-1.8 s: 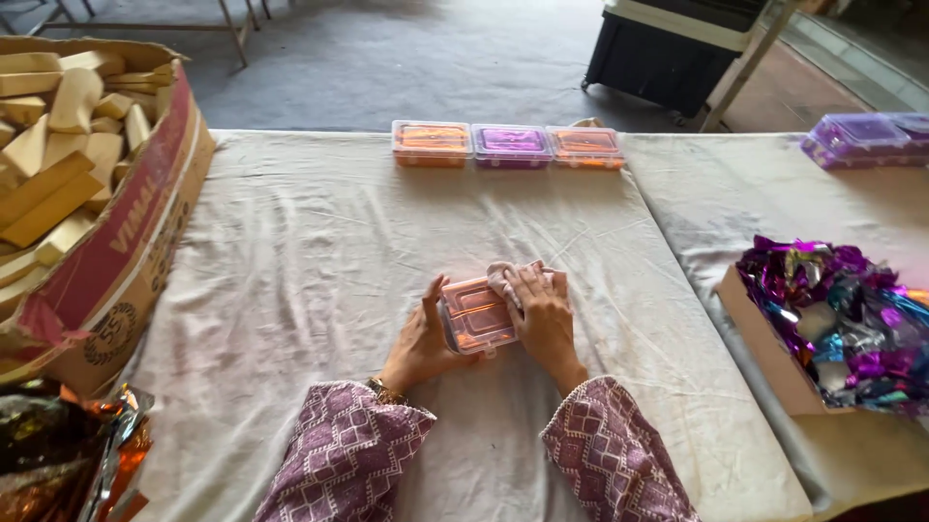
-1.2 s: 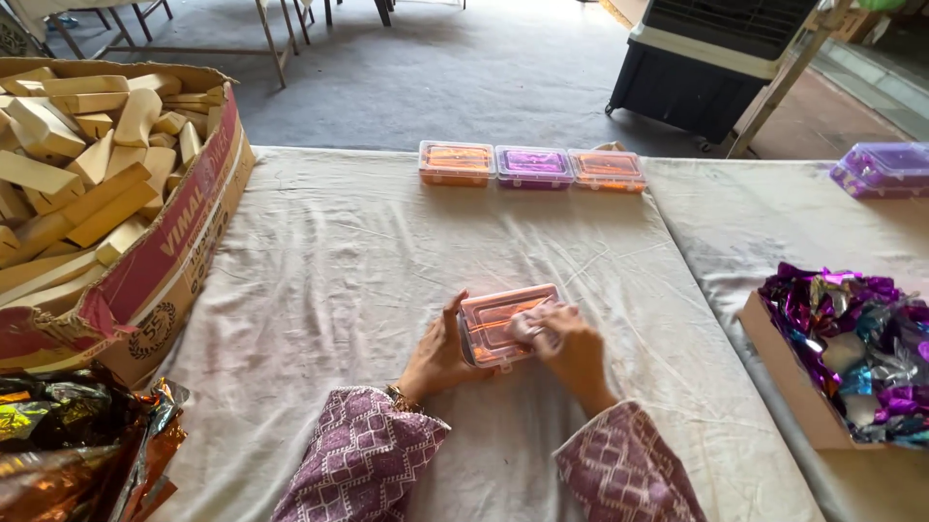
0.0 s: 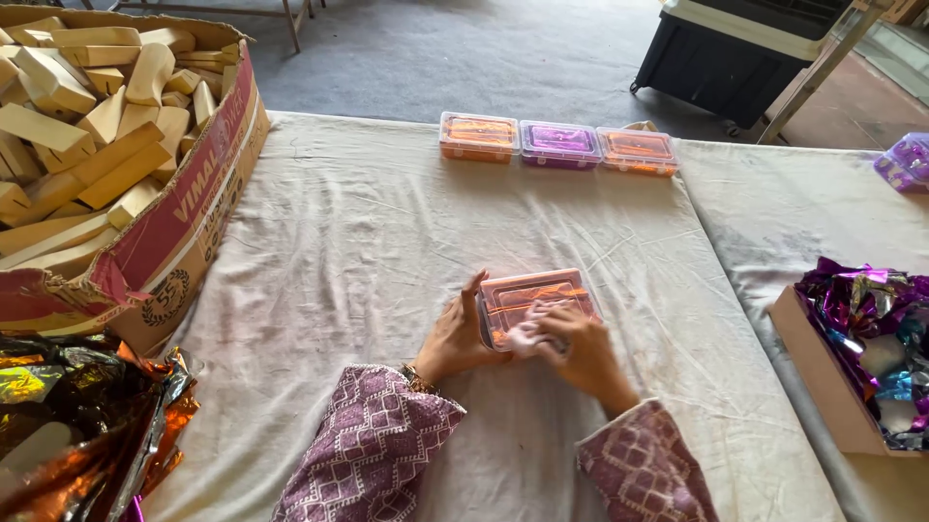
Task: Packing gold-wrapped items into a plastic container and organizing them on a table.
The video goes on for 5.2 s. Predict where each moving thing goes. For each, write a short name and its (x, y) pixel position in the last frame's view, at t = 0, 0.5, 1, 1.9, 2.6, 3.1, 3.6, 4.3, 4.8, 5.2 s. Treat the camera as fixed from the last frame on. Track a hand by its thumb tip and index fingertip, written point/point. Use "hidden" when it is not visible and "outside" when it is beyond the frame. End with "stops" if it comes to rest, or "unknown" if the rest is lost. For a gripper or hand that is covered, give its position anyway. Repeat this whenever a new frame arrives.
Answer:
small pale pink cloth: (531, 334) (561, 282) (564, 315) (505, 307) (546, 285) (513, 330) (498, 315) (555, 281) (523, 323) (494, 321)
right hand: (537, 345)/(530, 325) (556, 294)/(567, 271) (565, 326)/(551, 315) (501, 332)/(493, 296) (544, 306)/(547, 274) (528, 342)/(517, 329) (507, 335)/(495, 302) (548, 292)/(557, 265) (532, 348)/(527, 311) (507, 347)/(500, 313)

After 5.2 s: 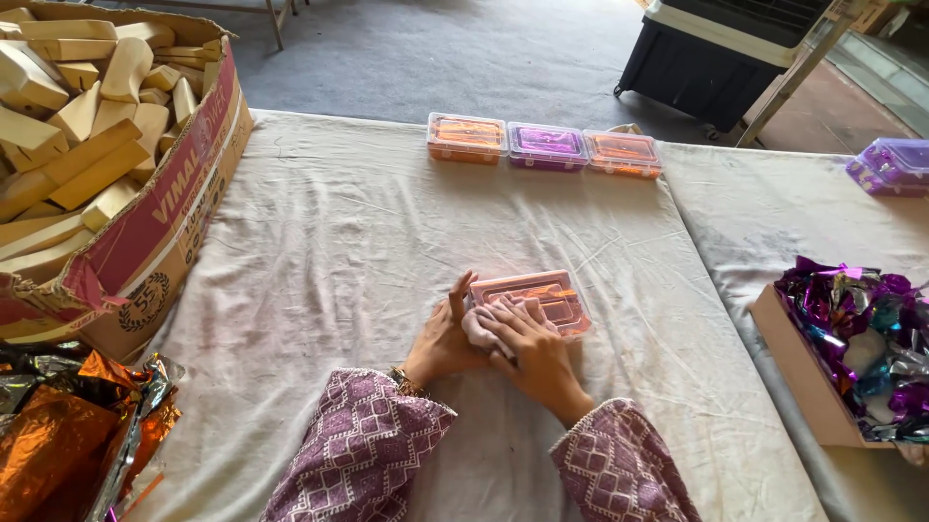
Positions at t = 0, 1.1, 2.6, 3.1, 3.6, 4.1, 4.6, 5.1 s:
clear plastic container with orange foil items: (530, 307) (533, 310) (448, 212) (384, 163) (381, 142) (384, 136) (394, 135) (387, 107)
small pale pink cloth: (485, 323) (494, 320) (597, 302) (574, 305) (574, 311) (574, 307) (576, 306) (561, 300)
left hand: (501, 359)/(463, 270) (501, 360)/(466, 271) (458, 245)/(463, 219) (400, 210)/(401, 181) (401, 187)/(402, 152) (414, 186)/(405, 147) (430, 192)/(413, 145) (562, 341)/(567, 258)
right hand: (498, 349)/(491, 315) (493, 348)/(482, 319) (598, 310)/(601, 292) (575, 316)/(580, 293) (577, 324)/(578, 301) (577, 322)/(577, 298) (579, 320)/(581, 296) (554, 300)/(555, 281)

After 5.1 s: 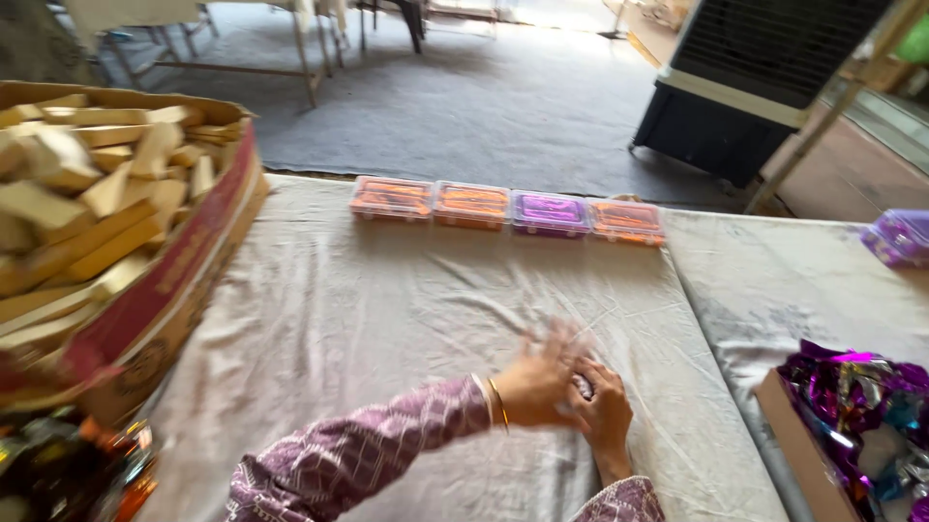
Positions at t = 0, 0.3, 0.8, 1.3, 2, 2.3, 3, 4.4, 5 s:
small pale pink cloth: (581, 381) (562, 338) (620, 372) (602, 408) (580, 405) (587, 388) (594, 393) (561, 427) (549, 410)
gold-colored rectangular block: (110, 248) (110, 248) hidden hidden hidden (459, 409) (537, 494) (523, 462) (527, 443)
gold-colored grooved rectangular block: (106, 226) (106, 226) hidden hidden hidden (461, 375) (536, 439) (503, 400) (503, 400)
left hand: (580, 432)/(585, 339) (585, 471)/(610, 401) (253, 207)/(243, 215) (170, 278)/(141, 217) (196, 235)/(136, 195) (475, 398)/(459, 364) (551, 465)/(540, 412) (519, 461)/(524, 412) (525, 449)/(512, 419)
right hand: (573, 381)/(575, 359) (572, 393)/(576, 372) (621, 382)/(627, 362) (606, 421)/(609, 393) (585, 414)/(586, 390) (590, 407)/(591, 379) (598, 407)/(596, 381) (552, 448)/(549, 408) (554, 429)/(549, 395)

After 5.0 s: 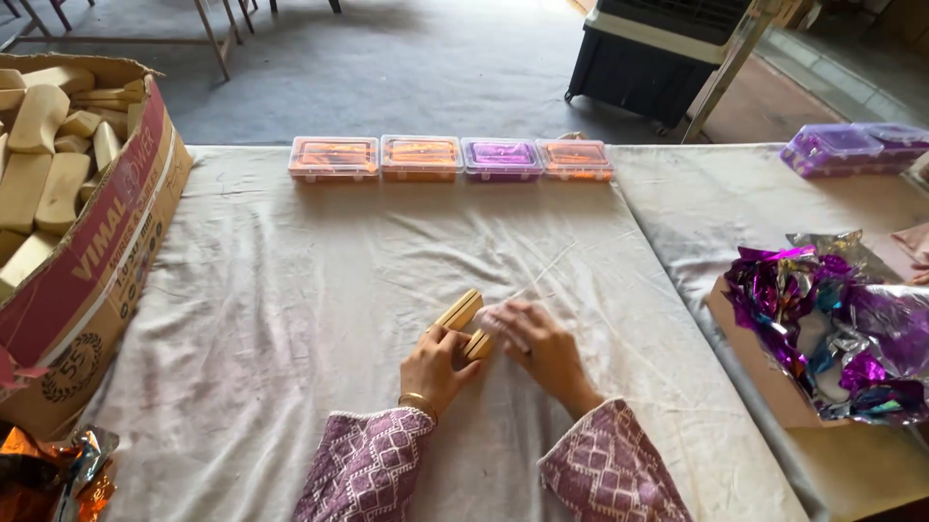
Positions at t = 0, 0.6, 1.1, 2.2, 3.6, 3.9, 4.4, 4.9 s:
small pale pink cloth: (498, 322) (487, 331) (511, 341) (480, 329) (505, 322) (488, 330) (530, 305) (513, 315)
gold-colored rectangular block: (483, 341) (485, 320) (489, 318) (493, 320) (490, 331) (499, 320) (493, 324) (484, 328)
left hand: (479, 363)/(464, 338) (482, 360)/(477, 323) (482, 354)/(482, 325) (480, 354)/(461, 307) (475, 353)/(456, 310) (477, 353)/(456, 310) (478, 346)/(463, 331) (468, 353)/(453, 313)
right hand: (505, 339)/(497, 308) (482, 353)/(495, 312) (630, 363)/(675, 324) (482, 355)/(470, 328) (510, 331)/(496, 319) (493, 355)/(476, 335) (531, 318)/(530, 286) (515, 330)/(508, 303)

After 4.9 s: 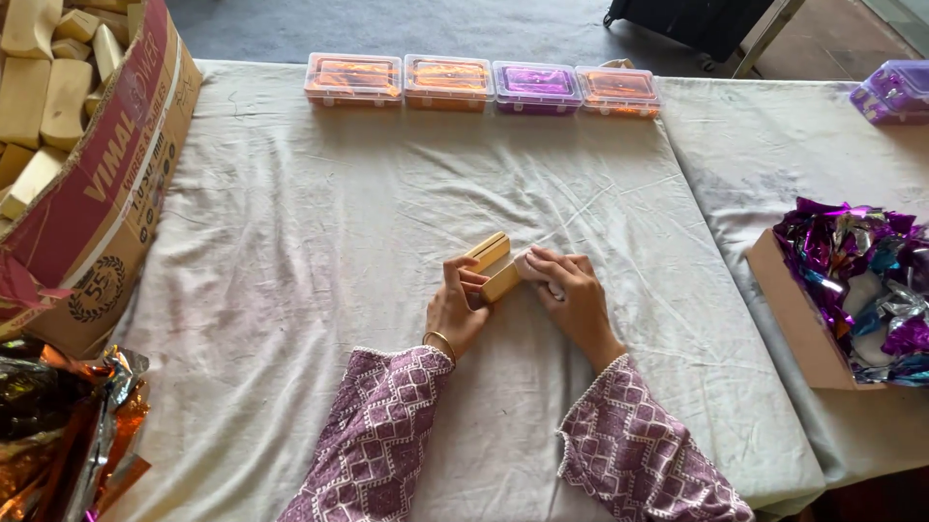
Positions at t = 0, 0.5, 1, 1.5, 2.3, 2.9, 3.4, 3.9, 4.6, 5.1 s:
small pale pink cloth: (534, 268) (525, 262) (537, 265) (535, 272) (506, 283) (541, 269) (536, 269) (536, 270) (551, 268) (522, 281)
gold-colored rectangular block: (504, 280) (502, 276) (507, 278) (507, 282) (520, 273) (509, 281) (508, 283) (506, 283) (523, 287) (513, 286)
left hand: (485, 304)/(472, 263) (485, 301)/(468, 254) (486, 303)/(470, 252) (489, 304)/(474, 253) (490, 304)/(474, 254) (490, 304)/(476, 253) (491, 305)/(477, 254) (489, 304)/(478, 259) (514, 309)/(518, 286) (504, 304)/(506, 293)
right hand: (536, 283)/(530, 256) (530, 285)/(523, 249) (537, 284)/(535, 251) (534, 290)/(533, 256) (514, 299)/(506, 271) (543, 285)/(539, 253) (538, 287)/(536, 256) (539, 287)/(534, 256) (554, 279)/(545, 251) (530, 299)/(520, 271)

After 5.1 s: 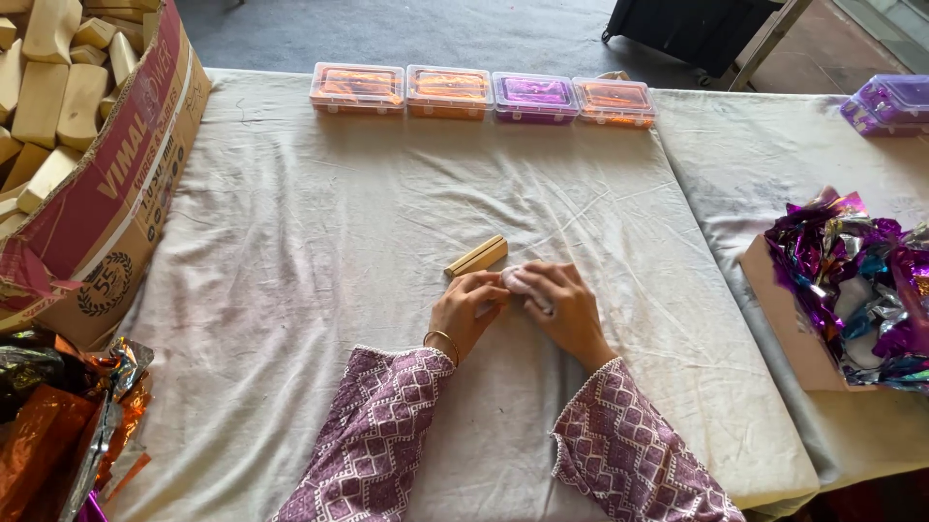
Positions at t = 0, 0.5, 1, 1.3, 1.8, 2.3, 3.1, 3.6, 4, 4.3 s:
small pale pink cloth: (520, 281) (502, 287) (514, 279) (500, 296) (499, 289) (503, 281) (492, 295) (491, 291) (499, 289) (540, 263)
left hand: (502, 304)/(504, 294) (496, 304)/(470, 243) (500, 305)/(460, 238) (495, 304)/(457, 239) (493, 304)/(465, 243) (495, 303)/(458, 241) (488, 306)/(465, 242) (486, 304)/(464, 241) (497, 304)/(466, 242) (500, 303)/(479, 253)
right hand: (528, 299)/(518, 272) (512, 303)/(508, 278) (517, 293)/(515, 265) (503, 316)/(498, 283) (505, 307)/(503, 280) (511, 296)/(505, 271) (494, 313)/(485, 285) (496, 310)/(485, 282) (510, 302)/(503, 275) (541, 275)/(539, 249)

